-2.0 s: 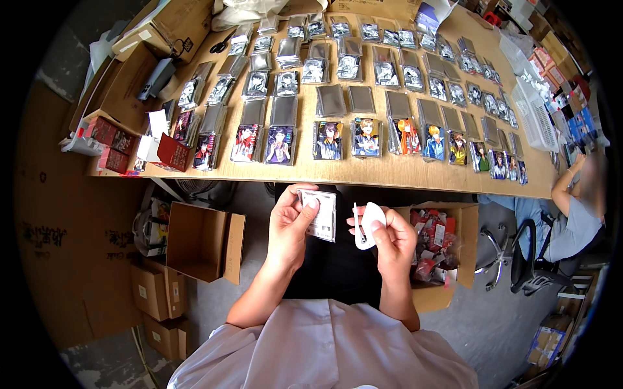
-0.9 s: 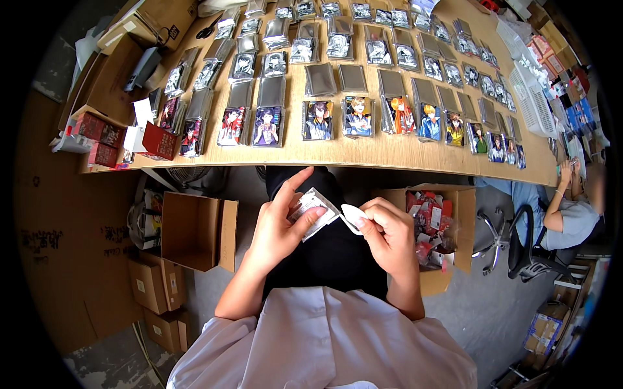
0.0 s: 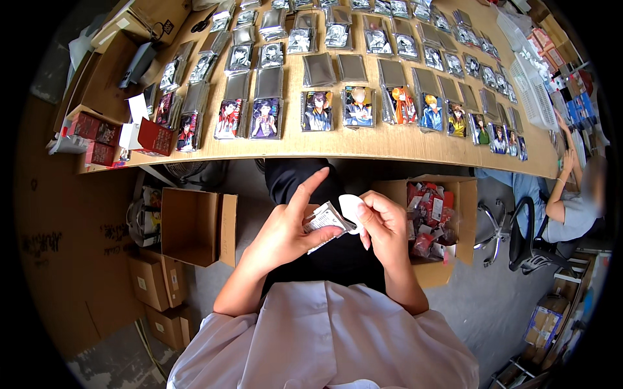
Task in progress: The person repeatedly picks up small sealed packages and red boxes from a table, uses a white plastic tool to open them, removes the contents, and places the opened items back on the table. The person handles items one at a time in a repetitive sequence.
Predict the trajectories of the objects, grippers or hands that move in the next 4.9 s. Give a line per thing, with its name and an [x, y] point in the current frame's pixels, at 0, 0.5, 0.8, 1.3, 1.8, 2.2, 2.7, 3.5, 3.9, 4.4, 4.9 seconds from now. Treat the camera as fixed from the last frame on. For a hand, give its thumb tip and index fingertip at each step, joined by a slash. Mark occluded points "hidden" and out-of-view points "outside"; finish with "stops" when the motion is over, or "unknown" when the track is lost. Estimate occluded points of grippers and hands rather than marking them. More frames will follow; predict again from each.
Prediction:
white plastic letter opener: [352, 210] [342, 202] [347, 202] [348, 208] [350, 210] [358, 214] [341, 223] [351, 225] [352, 222] [377, 166] [397, 145]
silver foil pack with black-and-white card: [325, 224] [314, 213] [321, 213] [326, 217] [325, 218] [319, 216] [310, 187] [311, 194] [314, 197] [341, 235] [327, 205]
left hand: [337, 234]/[321, 170] [325, 211]/[311, 191] [328, 212]/[312, 211] [329, 211]/[316, 207] [328, 220]/[318, 211] [313, 219]/[322, 200] [297, 203]/[309, 175] [299, 202]/[313, 182] [301, 205]/[316, 185] [331, 239]/[345, 227] [323, 220]/[324, 189]
right hand: [356, 204]/[356, 218] [347, 200]/[351, 209] [352, 198]/[351, 209] [353, 205]/[355, 212] [357, 206]/[351, 214] [365, 208]/[363, 211] [350, 213]/[361, 239] [358, 210]/[363, 237] [359, 207]/[364, 235] [386, 160]/[378, 174] [401, 149]/[390, 152]

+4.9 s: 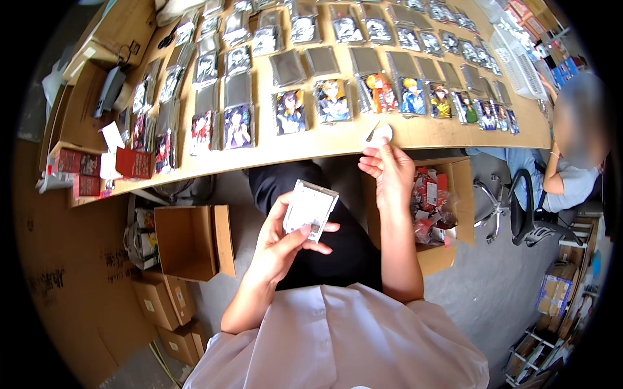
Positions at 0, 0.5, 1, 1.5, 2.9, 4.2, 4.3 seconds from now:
silver foil pack with black-and-white card: [311, 210] [328, 206] [335, 212] [350, 220] [315, 220] [334, 214] [335, 214]
left hand: [308, 226]/[306, 193] [317, 224]/[319, 209] [309, 221]/[311, 231] [323, 223]/[321, 235] [281, 221]/[304, 227] [313, 220]/[303, 234] [314, 219]/[305, 233]
right hand: [384, 139]/[373, 143] [344, 196]/[342, 182] [361, 193]/[356, 188] [381, 207]/[373, 200] [343, 207]/[330, 208] [355, 190]/[347, 188] [355, 189]/[348, 186]

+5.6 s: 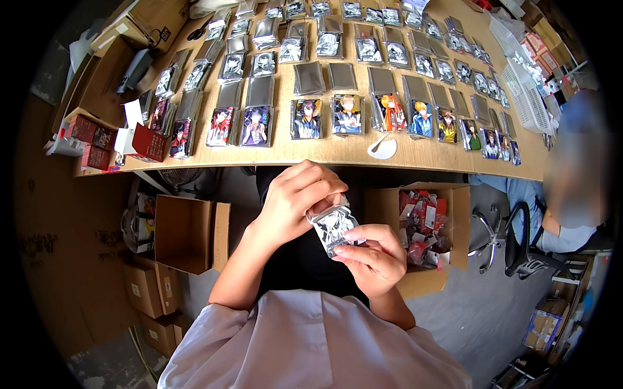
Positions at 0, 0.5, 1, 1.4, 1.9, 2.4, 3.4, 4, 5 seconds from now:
silver foil pack with black-and-white card: [334, 227] [330, 226] [314, 200] [301, 204] [327, 188] [388, 190] [433, 186] [446, 177] [409, 136]
left hand: [331, 199]/[339, 187] [331, 196]/[331, 188] [271, 188]/[265, 153] [281, 181]/[286, 150] [292, 157]/[316, 134] [359, 146]/[378, 129] [423, 141]/[430, 129] [439, 132]/[444, 121] [384, 86]/[408, 75]
right hand: [329, 255]/[336, 246] [338, 246]/[345, 242] [341, 244]/[347, 239] [326, 250]/[331, 244] [333, 251]/[370, 213] [375, 243]/[418, 214] [410, 233]/[452, 215] [426, 220]/[460, 202] [404, 218]/[431, 192]

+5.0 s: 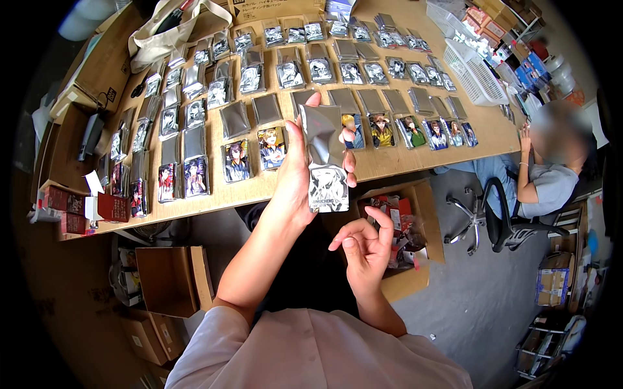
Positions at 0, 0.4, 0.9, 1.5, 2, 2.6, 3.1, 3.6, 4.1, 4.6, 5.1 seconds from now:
white plastic letter opener: [314, 171] [314, 171] [314, 171] [314, 171] [314, 171] [314, 171] [314, 171] [314, 171] [315, 177] [301, 203] [288, 235]
silver foil pack with black-and-white card: [325, 159] [348, 182] [359, 182] [420, 54] [414, 62] hidden hidden hidden hidden hidden hidden
silver foil pack with colourful card: hidden hidden hidden hidden hidden hidden hidden hidden hidden [102, 219] [247, 220]
left hand: [284, 120]/[317, 96] [320, 160]/[346, 142] [343, 196]/[341, 167] [287, 188]/[287, 189] [284, 173]/[284, 177] [292, 193]/[296, 189] [140, 214]/[139, 210] [105, 205]/[104, 194] [94, 198]/[91, 193] [90, 225]/[95, 218] [237, 226]/[234, 218]
right hand: [341, 238]/[366, 207] [345, 216]/[386, 189] [367, 183]/[376, 158] [423, 51]/[429, 44] [419, 61]/[425, 59] [421, 95]/[419, 97] [337, 197]/[331, 189] [323, 174]/[327, 157] [317, 177]/[317, 170] [312, 202]/[318, 181] [299, 226]/[300, 209]

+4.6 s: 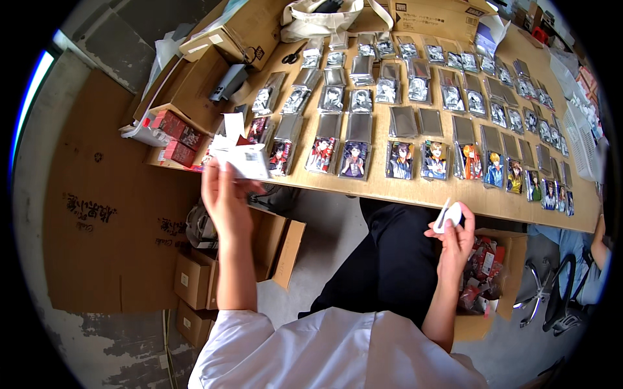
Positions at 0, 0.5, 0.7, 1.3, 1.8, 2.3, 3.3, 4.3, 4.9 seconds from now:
white plastic letter opener: [449, 217] [438, 241] [434, 245] [428, 255] [428, 249] [424, 243] [457, 202] [459, 195] [459, 195]
silver foil pack with colourful card: [241, 162] [396, 216] [380, 220] [389, 249] [391, 254] [399, 259] [376, 249] [416, 252] [413, 259]
left hand: [224, 163]/[231, 158] [385, 218]/[383, 210] [379, 213]/[378, 212] [403, 244]/[399, 244] [406, 254]/[400, 249] [410, 263]/[406, 258] [381, 264]/[386, 237] [396, 259]/[395, 265] [398, 263]/[391, 269]
right hand: [450, 219]/[458, 203] [439, 237]/[442, 222] [436, 239]/[433, 238] [427, 242]/[425, 246] [426, 242]/[425, 244] [430, 235]/[422, 240] [459, 201]/[465, 193] [440, 232]/[439, 232] [439, 246]/[436, 243]

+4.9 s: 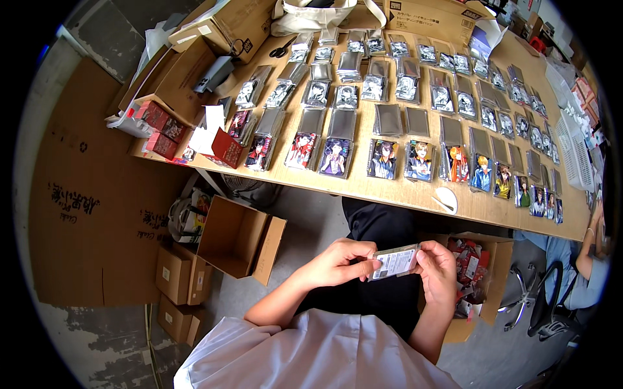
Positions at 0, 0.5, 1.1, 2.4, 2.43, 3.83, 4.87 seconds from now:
silver foil pack with colourful card: [393, 263] [383, 240] [362, 261] [383, 248] [385, 248] [556, 173] hidden
left hand: [377, 266]/[370, 272] [353, 237]/[353, 219] [358, 232]/[358, 224] [364, 217]/[389, 209] [367, 219]/[391, 209] [384, 206]/[394, 185] [299, 189]/[300, 180]
right hand: [421, 250]/[418, 247] [415, 255]/[421, 247] [369, 292]/[381, 284] [382, 282]/[390, 277] [385, 280]/[394, 276] [552, 181]/[559, 181] [561, 195]/[562, 191]

